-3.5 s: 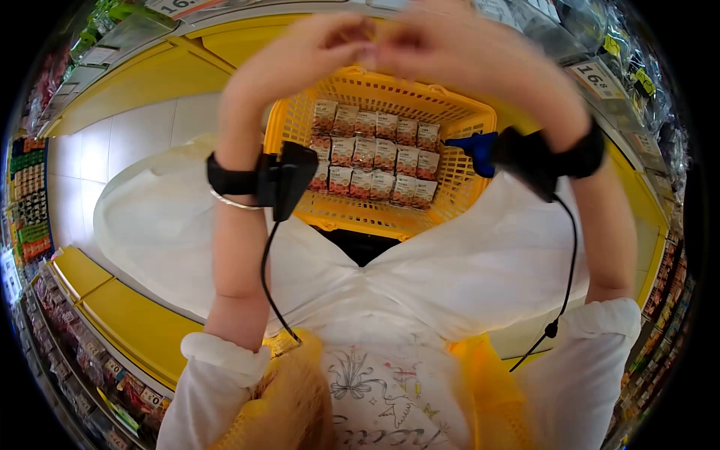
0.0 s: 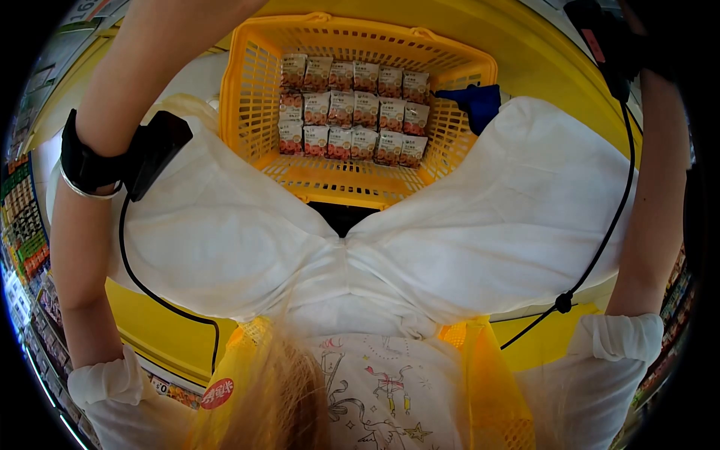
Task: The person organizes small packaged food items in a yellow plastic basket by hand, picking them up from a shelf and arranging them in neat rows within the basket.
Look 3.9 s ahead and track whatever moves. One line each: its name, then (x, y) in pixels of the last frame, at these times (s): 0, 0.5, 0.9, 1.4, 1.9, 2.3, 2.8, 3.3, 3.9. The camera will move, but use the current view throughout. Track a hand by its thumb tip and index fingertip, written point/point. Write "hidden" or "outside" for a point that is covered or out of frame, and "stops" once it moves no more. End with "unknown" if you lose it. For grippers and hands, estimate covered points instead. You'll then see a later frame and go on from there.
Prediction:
white and orange snack packet: hidden hidden hidden hidden (361, 64) (327, 121) (310, 126) (287, 77) (284, 53)

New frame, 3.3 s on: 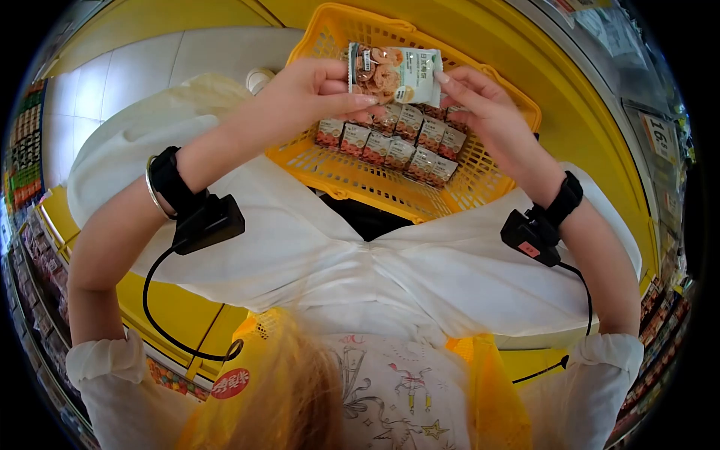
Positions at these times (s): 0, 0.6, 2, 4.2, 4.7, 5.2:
white and orange snack packet: (394, 75) (370, 49) hidden (337, 103) stops
left hand: (368, 92)/(380, 88) (338, 31)/(331, 21) (336, 7)/outside unknown
right hand: (442, 79)/(432, 86) (390, 47)/(385, 47) (424, 88)/(416, 75) unknown

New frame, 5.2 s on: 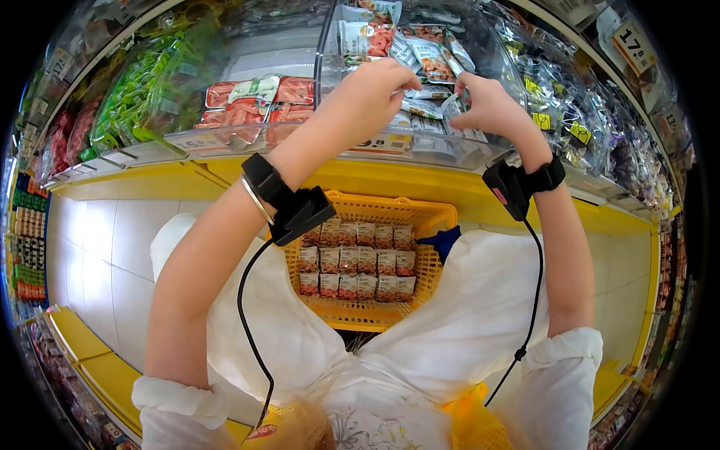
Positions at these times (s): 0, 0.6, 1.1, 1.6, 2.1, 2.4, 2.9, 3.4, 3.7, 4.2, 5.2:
white and orange snack packet: (454, 110) (429, 96) (424, 92) (409, 193) (350, 287) (343, 254) (328, 254) stops
white and orange snack packet: hidden hidden hidden hidden hidden hidden hidden hidden hidden (452, 115) (382, 245)
left hand: (402, 90)/(415, 80) (431, 118)/(432, 74) (409, 88)/(399, 58) (386, 217)/(382, 180) (355, 289)/(356, 291) (347, 262)/(340, 264) (330, 263)/(328, 276) (349, 250)/(346, 248) (385, 198)/(392, 188) (410, 221)/(416, 215) (376, 238)/(384, 231)
right hand: (454, 118)/(460, 91) (431, 79)/(434, 64) (438, 71)/(440, 50) (430, 219)/(416, 190) (358, 263)/(363, 269) (341, 256)/(346, 262) (329, 257)/(341, 260) (350, 253)/(359, 253) (410, 142)/(421, 134) (449, 134)/(459, 112) (402, 248)/(404, 233)

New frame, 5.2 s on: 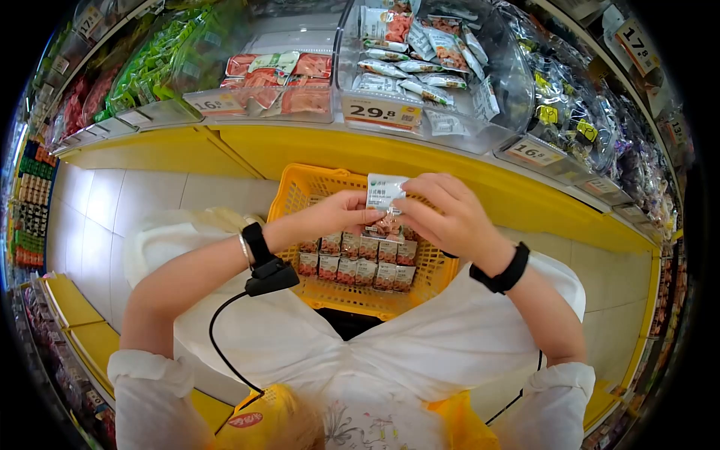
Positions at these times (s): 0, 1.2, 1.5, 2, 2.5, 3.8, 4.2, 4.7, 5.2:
white and orange snack packet: (386, 207) (354, 238) stops
white and orange snack packet: hidden hidden hidden hidden (451, 106) (368, 242) stops
left hand: (380, 209)/(389, 205) (350, 253)/(354, 242) (367, 239)/(367, 234) (406, 177)/(418, 171) (411, 127)/(428, 144) (341, 250)/(354, 248) (345, 254)/(361, 241) (408, 189)/(421, 185) (378, 215)/(394, 214)
right hand: (405, 216)/(409, 199) (359, 245)/(369, 246) (341, 224)/(351, 213) (483, 84)/(482, 73) (471, 98)/(462, 86) (372, 242)/(380, 247) (373, 246)/(381, 249) (412, 79)/(408, 61) (440, 87)/(447, 74)

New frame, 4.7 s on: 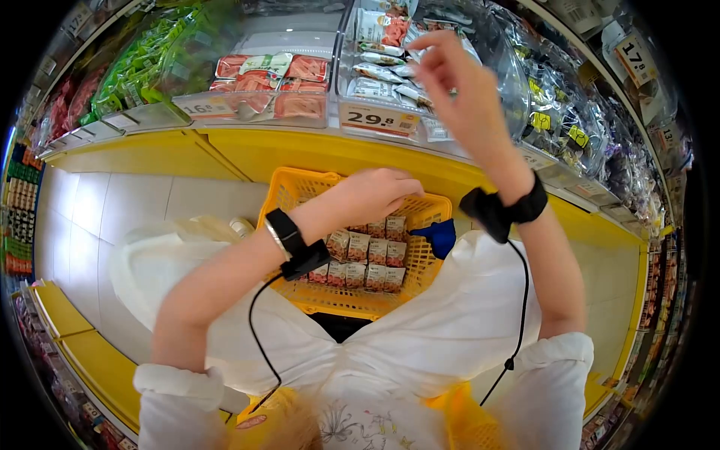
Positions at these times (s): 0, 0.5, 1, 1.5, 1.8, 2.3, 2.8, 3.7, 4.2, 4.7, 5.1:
white and orange snack packet: (414, 96) (421, 89) (468, 87) (368, 227) (380, 249) stops
white and orange snack packet: hidden hidden hidden hidden hidden hidden (433, 89) (429, 89) (444, 87) (425, 204) (390, 243)
left hand: (404, 196)/(416, 191) (376, 223)/(392, 222) (375, 186)/(387, 166) (361, 235)/(360, 230) (327, 260)/(342, 243) (336, 257)/(353, 239) (364, 217)/(368, 198) (383, 181)/(407, 174) (378, 184)/(401, 178) (414, 228)/(425, 202) (392, 250)/(384, 252)
right hand: (414, 88)/(411, 70) (435, 92)/(443, 80) (491, 107)/(482, 97) (373, 229)/(372, 220) (384, 252)/(391, 240) (385, 250)/(388, 254) (354, 196)/(360, 192) (447, 138)/(428, 100) (454, 100)/(449, 82) (446, 214)/(438, 191) (470, 237)/(468, 212)

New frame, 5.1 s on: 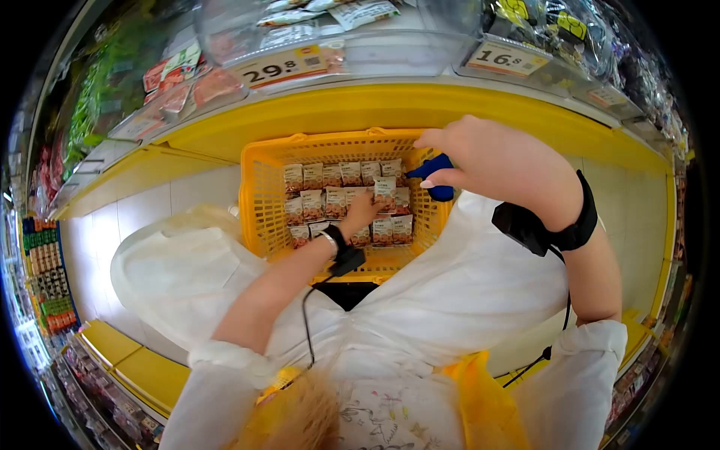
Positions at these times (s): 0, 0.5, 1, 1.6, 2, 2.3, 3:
white and orange snack packet: (385, 192) (402, 198) (390, 202) (356, 213) (356, 213) (356, 213) hidden
white and orange snack packet: hidden hidden hidden hidden outside (234, 141) (291, 179)
left hand: (386, 200)/(379, 203) (398, 196)/(389, 201) (397, 211)/(403, 191) (284, 220)/(297, 204) (269, 184)/(280, 167) (209, 140)/(244, 109) (291, 184)/(278, 168)
right hand: (443, 179)/(436, 145) (463, 179)/(466, 157) (382, 80)/(376, 71) (339, 61)/(300, 41) (311, 8)/outside (276, 136)/(214, 116) (350, 226)/(335, 211)

